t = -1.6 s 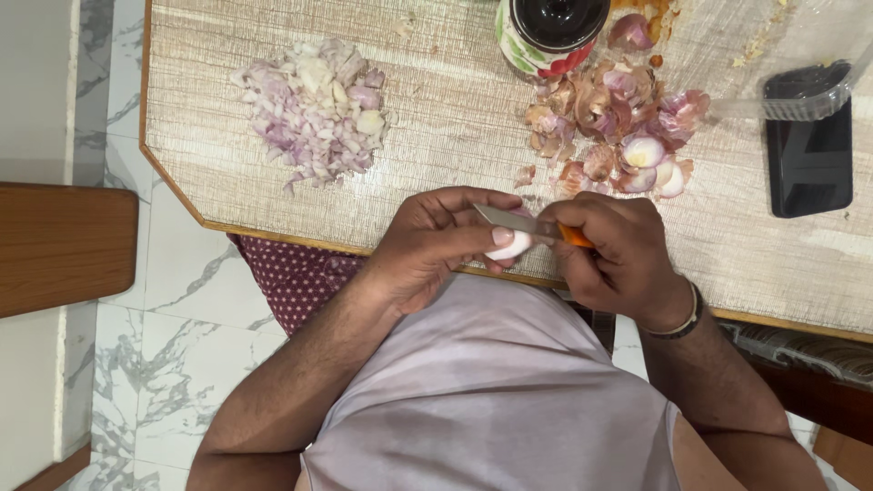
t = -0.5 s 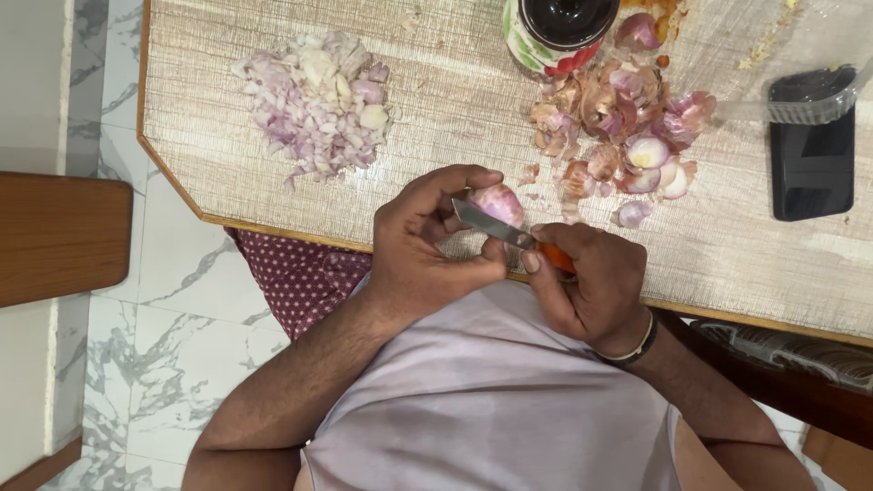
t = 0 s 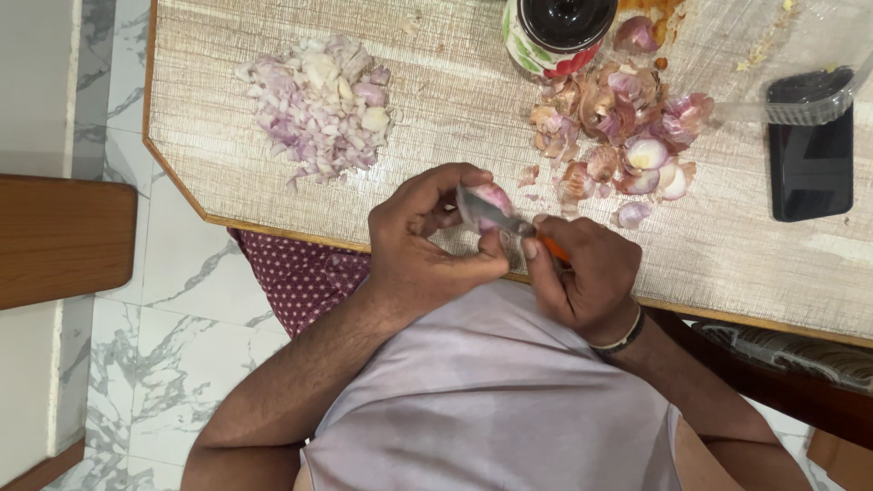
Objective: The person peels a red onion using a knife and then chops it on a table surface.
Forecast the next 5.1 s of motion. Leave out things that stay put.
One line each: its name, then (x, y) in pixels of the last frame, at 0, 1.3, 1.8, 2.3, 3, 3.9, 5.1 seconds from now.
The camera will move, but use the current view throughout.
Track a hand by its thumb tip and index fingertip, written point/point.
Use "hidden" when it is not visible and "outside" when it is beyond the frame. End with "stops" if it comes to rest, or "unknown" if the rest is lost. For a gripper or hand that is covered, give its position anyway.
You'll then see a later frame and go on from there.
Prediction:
orange-handled knife: (518, 226) (539, 214) (605, 179) (527, 230) (569, 170) (555, 166) (531, 231)
red onion: (487, 207) (497, 209) (495, 215) (497, 209) (501, 219) (503, 222) (497, 204)
left hand: (500, 242)/(484, 179) (502, 243)/(493, 181) (504, 246)/(500, 191) (502, 238)/(503, 172) (503, 244)/(506, 178) (505, 245)/(503, 194) (496, 230)/(486, 182)
right hand: (533, 236)/(541, 224) (529, 221)/(534, 206) (576, 162)/(592, 169) (553, 247)/(550, 225) (575, 196)/(580, 168) (561, 190)/(568, 162) (541, 248)/(544, 223)

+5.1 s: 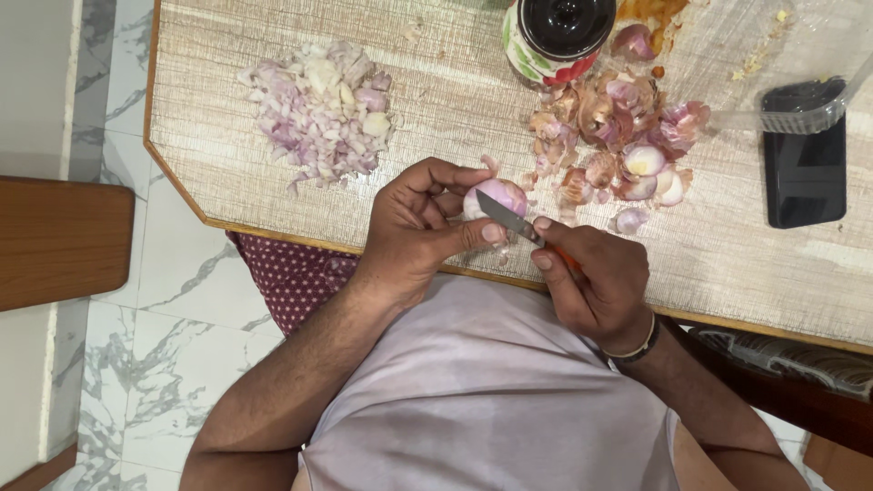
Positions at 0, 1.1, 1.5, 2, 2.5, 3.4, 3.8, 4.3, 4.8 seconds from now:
orange-handled knife: (529, 232) (549, 209) (592, 173) (558, 233) (530, 243) (610, 197) (618, 179) (617, 165) (618, 172)
red onion: (495, 205) (501, 222) (510, 229) (501, 220) (493, 210) (516, 233) (501, 229) (484, 201) (485, 197)
left hand: (494, 231)/(485, 183) (514, 252)/(511, 204) (516, 261)/(508, 203) (500, 247)/(503, 191) (491, 237)/(494, 188) (517, 269)/(506, 198) (494, 258)/(497, 204) (452, 187)/(493, 162) (468, 202)/(499, 157)
right hand: (539, 249)/(541, 224) (544, 228)/(547, 227) (584, 186)/(600, 149) (566, 253)/(579, 239) (546, 260)/(550, 249) (579, 247)/(579, 214) (585, 196)/(592, 191) (605, 206)/(596, 190) (596, 188)/(599, 167)

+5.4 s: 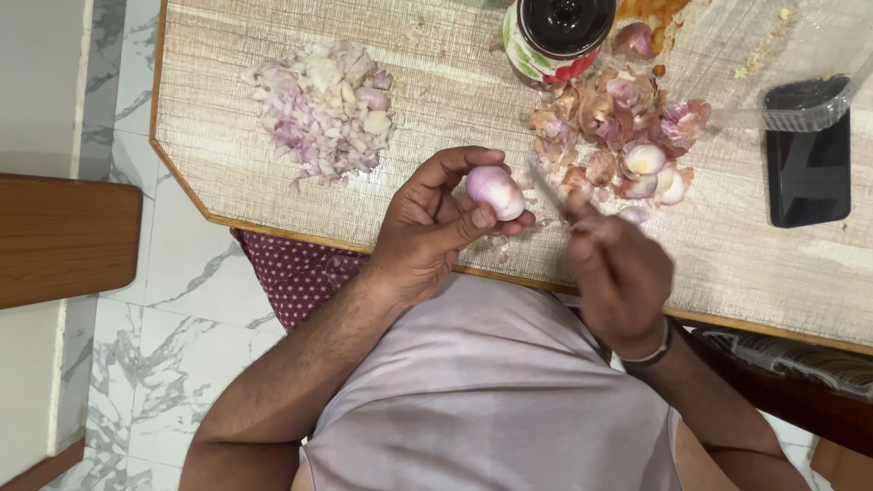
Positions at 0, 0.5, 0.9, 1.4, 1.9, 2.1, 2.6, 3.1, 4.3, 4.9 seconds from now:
orange-handled knife: (559, 207) (523, 227) (528, 225) (615, 181) (530, 234) (524, 229) (632, 174) (646, 148) (659, 69) (672, 54)
red onion: (494, 192) (497, 194) (497, 196) (505, 203) (510, 199) (508, 197) (504, 209) (474, 212) (366, 197) (447, 171)
left hand: (487, 209)/(499, 158) (497, 220)/(501, 163) (501, 224)/(508, 170) (495, 224)/(511, 151) (506, 234)/(516, 163) (503, 231)/(512, 156) (499, 228)/(514, 154) (436, 199)/(508, 155) (356, 201)/(373, 153) (469, 198)/(448, 114)
right hand: (577, 231)/(570, 212) (543, 247)/(541, 216) (547, 245)/(545, 213) (613, 214)/(601, 194) (544, 252)/(551, 233) (538, 248)/(545, 231) (643, 195)/(641, 178) (636, 161)/(634, 165) (665, 90)/(643, 105) (667, 106)/(653, 94)

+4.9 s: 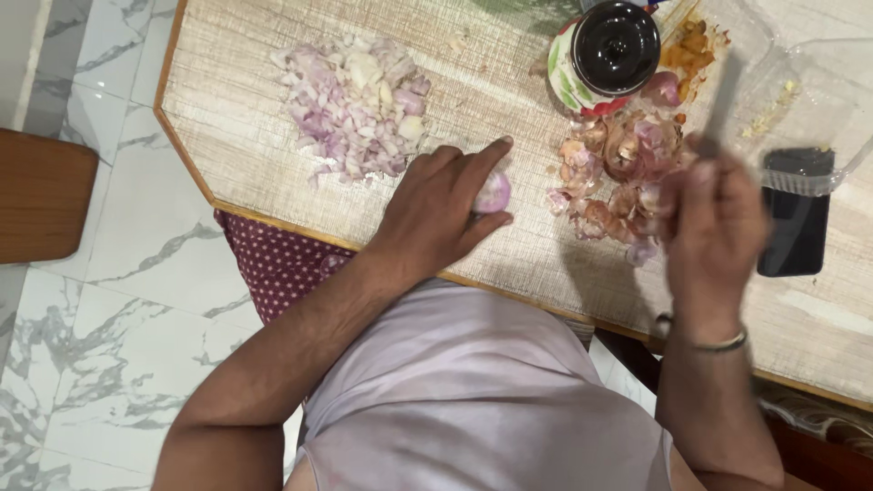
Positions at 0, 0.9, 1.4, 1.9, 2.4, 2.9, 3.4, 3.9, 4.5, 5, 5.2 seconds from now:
orange-handled knife: (715, 125) (516, 204) (512, 204) (507, 200) (507, 198) (500, 185) (496, 190) (513, 234) (524, 217) (480, 208) (468, 204)
red onion: (491, 192) (485, 166) (484, 168) (484, 170) (485, 167) (486, 167) (485, 164) (472, 163) (451, 184) (435, 185) (436, 187)
left hand: (506, 221)/(505, 138) (494, 189)/(475, 149) (482, 196)/(469, 153) (487, 194)/(470, 154) (488, 194)/(471, 154) (487, 193)/(470, 152) (481, 191)/(469, 149) (481, 190)/(464, 140) (423, 205)/(459, 154) (432, 203)/(428, 176) (435, 207)/(430, 176)
right hand: (704, 170)/(689, 156) (530, 247)/(533, 204) (522, 248)/(526, 205) (521, 247)/(523, 204) (519, 247)/(519, 217) (524, 253)/(518, 199) (518, 244)/(508, 188) (523, 294)/(522, 240) (536, 249)/(534, 214) (501, 249)/(493, 196) (490, 250)/(478, 202)

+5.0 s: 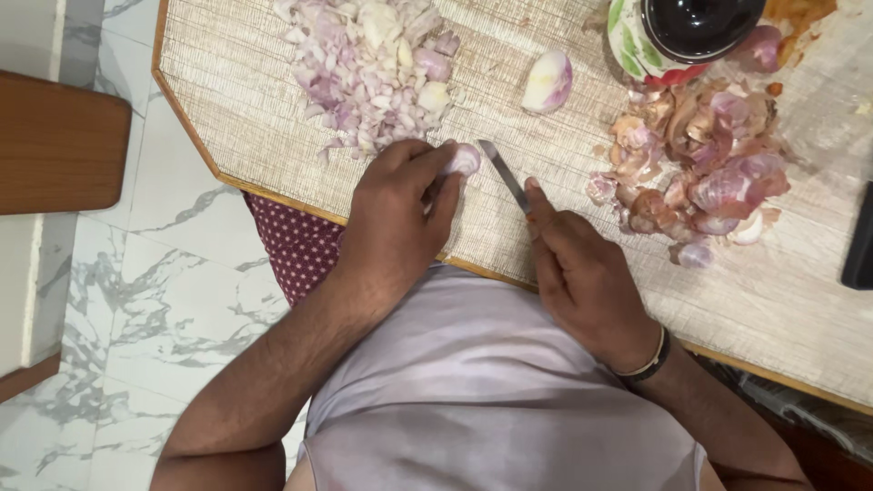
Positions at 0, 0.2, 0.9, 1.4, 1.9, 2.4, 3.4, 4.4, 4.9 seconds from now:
orange-handled knife: (516, 190) (502, 183) (490, 176) (510, 188) (496, 188) (487, 186) (494, 181) (477, 178) (469, 180)
left hand: (458, 181)/(455, 148) (460, 187)/(458, 148) (460, 185)/(458, 157) (460, 184)/(454, 159) (462, 185)/(456, 168) (460, 185)/(455, 157) (460, 183)/(453, 168) stops
right hand: (535, 239)/(533, 176) (522, 239)/(514, 182) (514, 233)/(501, 177) (526, 251)/(522, 193) (514, 243)/(509, 188) (505, 250)/(497, 190) (506, 243)/(504, 189) (492, 247)/(485, 187) (489, 250)/(478, 192)

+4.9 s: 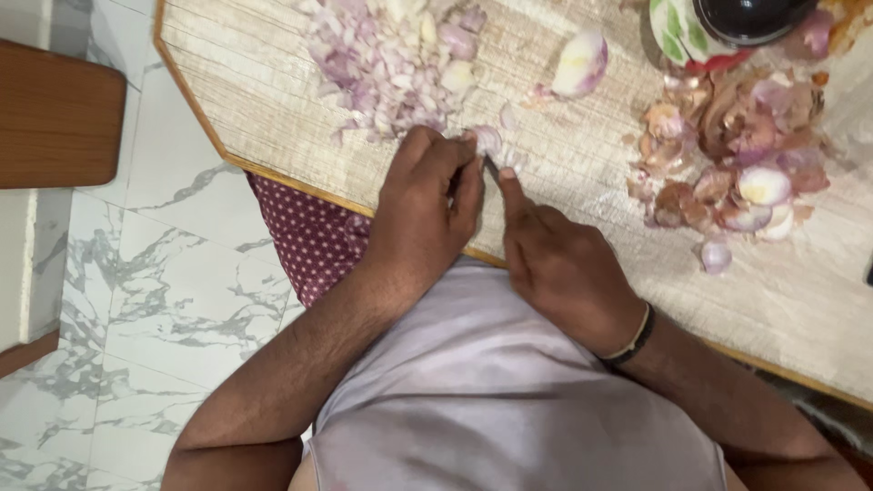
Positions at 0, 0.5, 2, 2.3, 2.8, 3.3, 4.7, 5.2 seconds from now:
orange-handled knife: (492, 168) (497, 171) (493, 168) (484, 166) (490, 169) (484, 167) (480, 167) (560, 190)
left hand: (479, 171)/(475, 154) (473, 174)/(471, 155) (472, 165)/(468, 165) (467, 164)/(467, 156) (464, 167)/(464, 158) (469, 163)/(467, 162) (464, 166)/(465, 156) (436, 172)/(488, 133)
right hand: (510, 241)/(501, 181) (511, 235)/(506, 178) (509, 229)/(505, 175) (503, 232)/(493, 175) (506, 226)/(502, 177) (506, 225)/(494, 187) (503, 230)/(493, 172) (561, 237)/(570, 185)

